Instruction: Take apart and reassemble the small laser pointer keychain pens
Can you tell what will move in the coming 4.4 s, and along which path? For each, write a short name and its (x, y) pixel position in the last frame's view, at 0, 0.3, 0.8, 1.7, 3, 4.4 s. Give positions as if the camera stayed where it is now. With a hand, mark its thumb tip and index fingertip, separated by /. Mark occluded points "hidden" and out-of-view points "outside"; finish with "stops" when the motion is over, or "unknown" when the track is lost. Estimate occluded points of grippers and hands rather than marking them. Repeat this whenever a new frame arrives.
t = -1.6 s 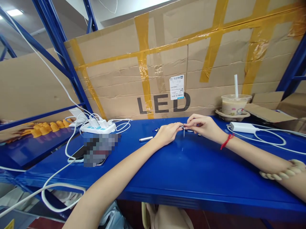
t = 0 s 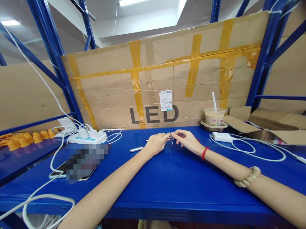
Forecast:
blue laser pointer body: (169, 135) hidden hidden (167, 136) (169, 135) (163, 135)
left hand: (169, 139)/(170, 136) (169, 142)/(171, 140) (170, 143)/(172, 138) (157, 130)/(158, 131) (172, 135)/(169, 142) (166, 132)/(166, 136)
right hand: (171, 135)/(171, 137) (169, 135)/(163, 135) unknown

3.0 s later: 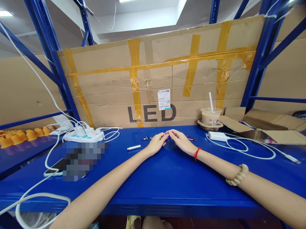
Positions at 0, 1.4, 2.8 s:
blue laser pointer body: (167, 134) (161, 133) (162, 135)
left hand: (169, 134)/(167, 140) (163, 130)/(163, 134) (163, 129)/(163, 136)
right hand: (168, 132)/(165, 134) (167, 145)/(163, 140) (165, 143)/(164, 144)

